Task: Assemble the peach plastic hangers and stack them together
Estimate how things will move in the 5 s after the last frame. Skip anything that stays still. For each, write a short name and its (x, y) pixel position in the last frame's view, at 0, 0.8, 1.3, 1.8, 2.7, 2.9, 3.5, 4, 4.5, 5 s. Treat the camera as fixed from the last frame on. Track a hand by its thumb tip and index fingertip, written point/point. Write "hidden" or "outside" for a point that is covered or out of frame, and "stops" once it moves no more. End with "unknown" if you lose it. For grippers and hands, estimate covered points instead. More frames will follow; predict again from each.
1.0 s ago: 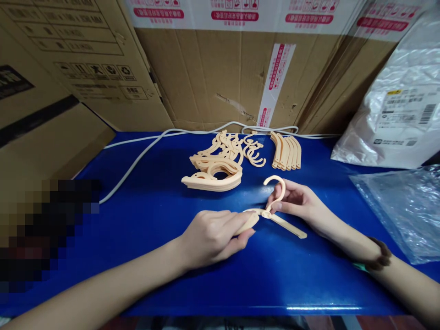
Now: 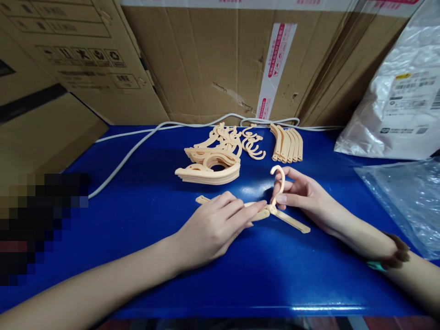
peach plastic hanger hook: (283, 176) (286, 177) (284, 179) (287, 177) (253, 168) (254, 169) (260, 177) (259, 176) (261, 179) (273, 185)
curved peach hanger arm: (244, 213) (243, 209) (243, 209) (234, 215) (232, 212) (228, 223) (227, 236) (229, 233) (236, 229) (219, 216)
curved peach hanger arm: (291, 221) (291, 220) (289, 221) (290, 221) (274, 193) (272, 200) (272, 215) (268, 218) (273, 222) (280, 209)
left hand: (250, 221)/(263, 203) (248, 218)/(259, 204) (249, 217)/(258, 202) (250, 220)/(262, 202) (261, 204)/(249, 201) (259, 199)/(261, 196) (261, 206)/(266, 206) (261, 209)/(264, 214) (257, 208)/(258, 225) (253, 221)/(257, 210)
right hand: (273, 198)/(276, 181) (271, 199)/(268, 168) (269, 198)/(264, 173) (271, 201)/(265, 167) (282, 194)/(275, 199) (269, 208)/(274, 210) (270, 220)/(268, 215) (268, 224)/(262, 222) (263, 221)/(263, 227) (267, 217)/(276, 203)

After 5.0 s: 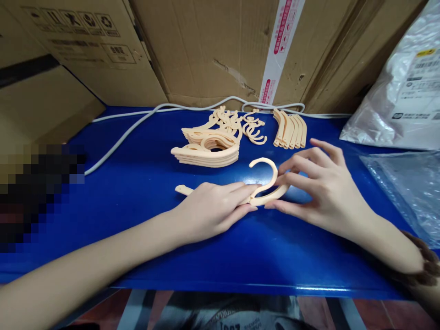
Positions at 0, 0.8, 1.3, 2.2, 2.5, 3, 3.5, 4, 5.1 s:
peach plastic hanger hook: (274, 168) (264, 167) (277, 160) (268, 174) (268, 175) (268, 173) (277, 169) (287, 159) (288, 158)
curved peach hanger arm: (217, 197) (219, 203) (257, 207) (269, 194) (269, 193) (264, 189) (268, 188) (273, 186) (275, 185)
curved peach hanger arm: (280, 192) (271, 175) (283, 160) (268, 166) (267, 166) (269, 167) (279, 165) (297, 154) (296, 156)
small peach hanger end piece: hidden hidden hidden hidden hidden hidden hidden (219, 110) (276, 91)
left hand: (251, 202)/(256, 194) (260, 211)/(258, 190) (258, 208)/(262, 198) (246, 192)/(254, 190) (246, 192)/(257, 191) (250, 195)/(258, 194) (249, 193)/(259, 194) (220, 106)/(218, 113) (273, 90)/(267, 101)
right hand: (265, 198)/(276, 186) (272, 186)/(261, 180) (279, 175)/(280, 175) (283, 169)/(272, 174) (283, 169)/(272, 173) (266, 194)/(258, 188) (266, 191)/(267, 193) (269, 190)/(266, 186) (267, 187)/(266, 183)

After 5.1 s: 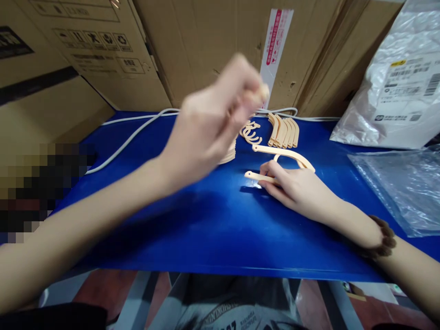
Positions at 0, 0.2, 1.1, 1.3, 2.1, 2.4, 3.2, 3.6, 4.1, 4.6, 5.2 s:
peach plastic hanger hook: (279, 155) (282, 150) (278, 156) (276, 156) (277, 158) (274, 162) (269, 168) (268, 162) (299, 127) (276, 152) (276, 153)
curved peach hanger arm: (268, 180) (273, 175) (264, 185) (263, 186) (264, 188) (264, 189) (264, 193) (267, 191) (283, 181) (276, 204) (270, 196)
curved peach hanger arm: (286, 153) (290, 146) (286, 146) (284, 147) (286, 149) (284, 154) (276, 161) (275, 155) (308, 123) (280, 143) (281, 145)
small peach hanger end piece: (260, 94) (248, 166) (243, 180) (243, 181) (240, 186) (241, 189) (244, 192) (240, 191) (234, 190) (223, 201) (257, 173)
left hand: (256, 93)/(255, 102) (248, 168)/(252, 167) (241, 181)/(239, 193) (243, 182)/(236, 196) (245, 186)/(236, 190) (245, 186)/(233, 192) (244, 192)/(228, 196) (244, 191)/(228, 197) (241, 184)/(229, 189) (234, 204)/(235, 208) (236, 181)/(252, 186)
right hand: (261, 181)/(261, 179) (261, 179)/(264, 173) (258, 189)/(250, 179) (258, 190)/(250, 180) (259, 191)/(251, 181) (257, 192)/(255, 190) (253, 197)/(246, 196) (255, 197)/(251, 193) (301, 134)/(299, 137) (278, 158)/(272, 164) (279, 156)/(276, 163)

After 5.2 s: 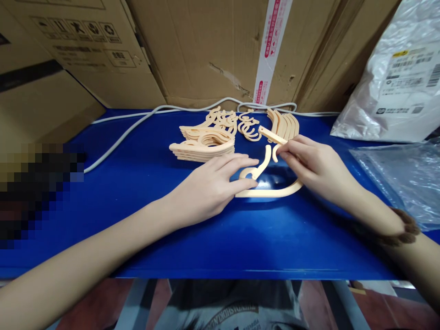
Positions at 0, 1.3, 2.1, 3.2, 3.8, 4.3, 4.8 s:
peach plastic hanger hook: (276, 149) (260, 184) (245, 187) (242, 191) stops
curved peach hanger arm: (271, 193) (261, 213) (231, 176) (228, 170) stops
curved peach hanger arm: (281, 141) (270, 181) (250, 198) (242, 205) stops
small peach hanger end piece: (256, 171) (248, 182) (249, 174) (249, 169) stops
left hand: (237, 179)/(253, 184) (242, 182)/(247, 187) (238, 177)/(238, 181) unknown
right hand: (281, 152)/(277, 160) (273, 192)/(274, 200) (255, 202)/(259, 198) unknown

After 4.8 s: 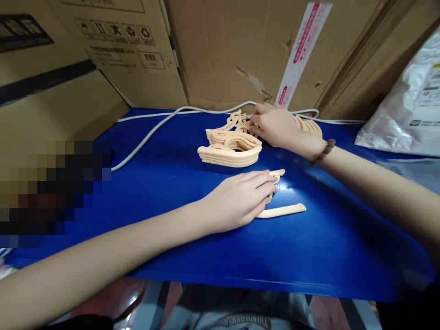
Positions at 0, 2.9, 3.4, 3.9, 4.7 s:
curved peach hanger arm: (265, 174) (244, 173) (243, 174) (248, 174) (258, 178)
curved peach hanger arm: (275, 213) (286, 200) (287, 199) (282, 200) (276, 202)
small peach hanger end piece: (276, 174) (268, 165) (269, 167) (271, 169) (275, 174)
small peach hanger end piece: (252, 122) hidden (318, 191) (313, 195) (305, 201)
left hand: (270, 196)/(275, 192) (294, 211)/(282, 198) (290, 209)/(283, 196) (284, 208)/(280, 200) (281, 208)/(280, 207)

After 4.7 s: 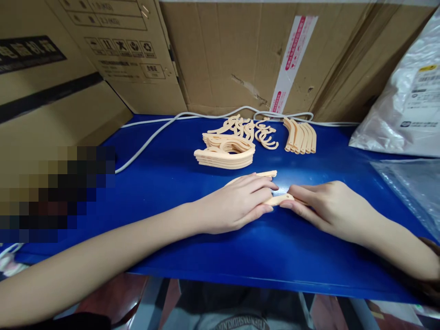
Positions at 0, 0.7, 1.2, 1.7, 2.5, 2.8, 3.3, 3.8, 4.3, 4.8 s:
peach plastic hanger hook: hidden (261, 200) (259, 196) (263, 201) (286, 202) (285, 212) (247, 137) (220, 115) (225, 129) (226, 139)
curved peach hanger arm: (247, 178) (254, 180) (252, 177) (252, 178) (265, 217) (287, 246) (269, 170) (232, 129) (234, 144) (231, 153)
curved peach hanger arm: (269, 202) (268, 228) (270, 221) (265, 221) (294, 207) (304, 216) (274, 126) (232, 106) (234, 124) (232, 134)
small peach hanger end piece: (267, 174) (266, 178) (263, 173) (263, 172) (265, 191) (264, 222) (226, 166) (204, 131) (208, 141) (207, 147)
small peach hanger end piece: (297, 200) (292, 192) (280, 192) (282, 189) (284, 184) (280, 203) (245, 163) (204, 115) (209, 127) (209, 133)
left hand: (273, 207)/(273, 207) (264, 204)/(270, 208) (265, 198)/(271, 196) (262, 190)/(271, 188) (261, 194)/(280, 191) (276, 243)/(283, 200) (244, 178)/(248, 125) (229, 136)/(215, 104) (225, 149)/(222, 120) (224, 156)/(224, 127)
right hand: (285, 203)/(299, 211) (273, 237)/(290, 229) (279, 225)/(286, 207) unknown

